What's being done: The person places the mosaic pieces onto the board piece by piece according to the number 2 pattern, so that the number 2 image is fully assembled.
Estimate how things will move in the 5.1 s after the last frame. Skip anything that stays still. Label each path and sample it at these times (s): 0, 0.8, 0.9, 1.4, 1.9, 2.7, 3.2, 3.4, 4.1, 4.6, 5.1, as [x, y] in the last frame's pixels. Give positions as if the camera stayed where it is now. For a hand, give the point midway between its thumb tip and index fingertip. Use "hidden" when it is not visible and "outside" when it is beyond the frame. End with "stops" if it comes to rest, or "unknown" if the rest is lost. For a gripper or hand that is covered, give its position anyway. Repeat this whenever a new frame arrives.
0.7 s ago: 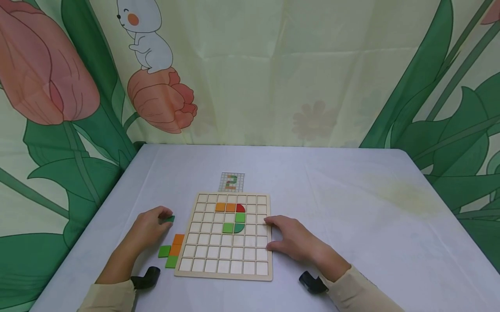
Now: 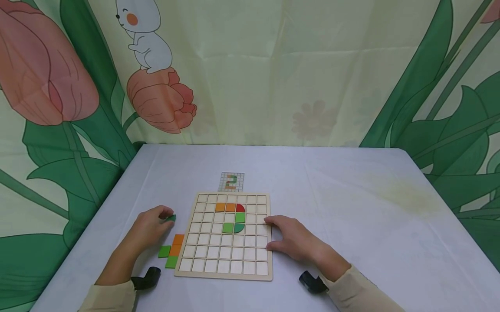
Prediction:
dark green quarter-circle tile: [171, 218] [179, 218] [182, 218] [189, 219] [197, 219] [209, 220] [215, 221] [216, 222] [217, 226] stops
left hand: [174, 221] [183, 220] [184, 221] [193, 222] [201, 222] [215, 224] [221, 226] [222, 227] stops

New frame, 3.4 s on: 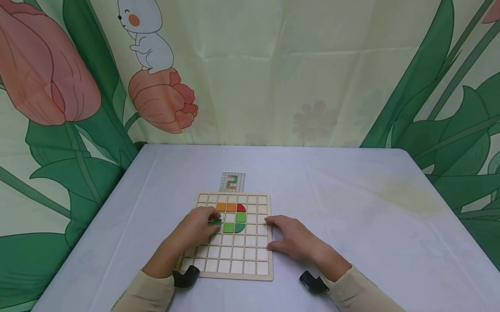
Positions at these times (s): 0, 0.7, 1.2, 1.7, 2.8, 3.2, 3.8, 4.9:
left hand: [223, 227] [224, 229] [222, 230] [222, 230] [217, 223] [203, 222] [185, 228] [182, 234]

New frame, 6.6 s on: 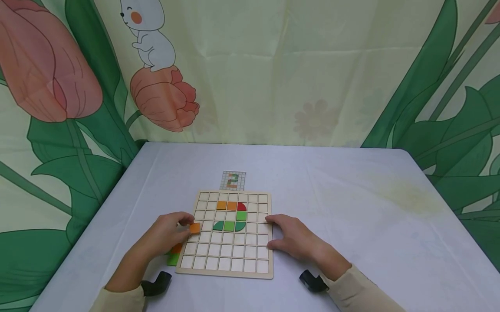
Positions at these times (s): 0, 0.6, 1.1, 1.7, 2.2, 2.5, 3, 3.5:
orange square tile: [195, 228] [209, 236] [214, 238] stops
left hand: [195, 229] [211, 235] [216, 238] [218, 237] [218, 237] [217, 237] [216, 235] [199, 232]

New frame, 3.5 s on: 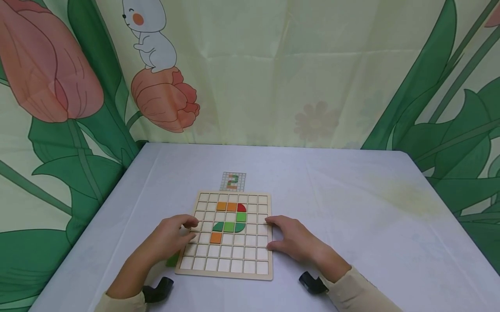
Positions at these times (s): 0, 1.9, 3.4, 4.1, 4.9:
orange square tile: hidden [178, 248] [178, 234] [180, 231] [200, 238]
left hand: [199, 232] [182, 245] [179, 234] [179, 233] [199, 240]

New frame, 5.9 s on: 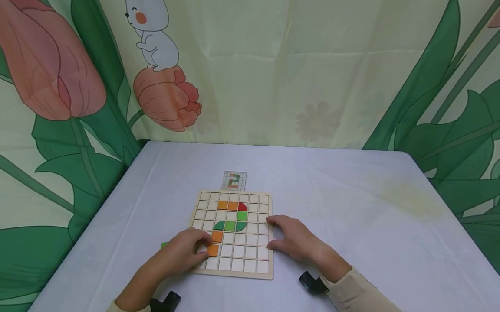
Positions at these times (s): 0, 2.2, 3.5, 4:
left hand: [213, 252] [214, 248] [183, 248] [178, 253]

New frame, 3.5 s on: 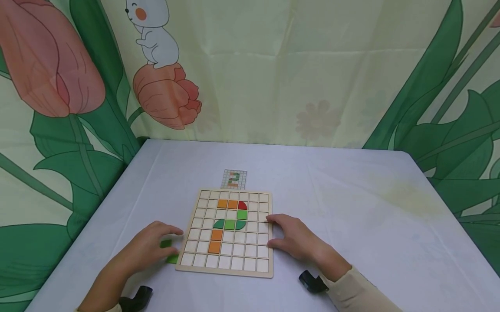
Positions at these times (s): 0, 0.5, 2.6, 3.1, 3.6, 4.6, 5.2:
light green square tile: [172, 259] [174, 257] [179, 238] [179, 235] [187, 232] [213, 236] [223, 242]
left hand: [183, 246] [178, 251] [180, 241] [180, 238] [188, 236] [215, 239] [226, 245]

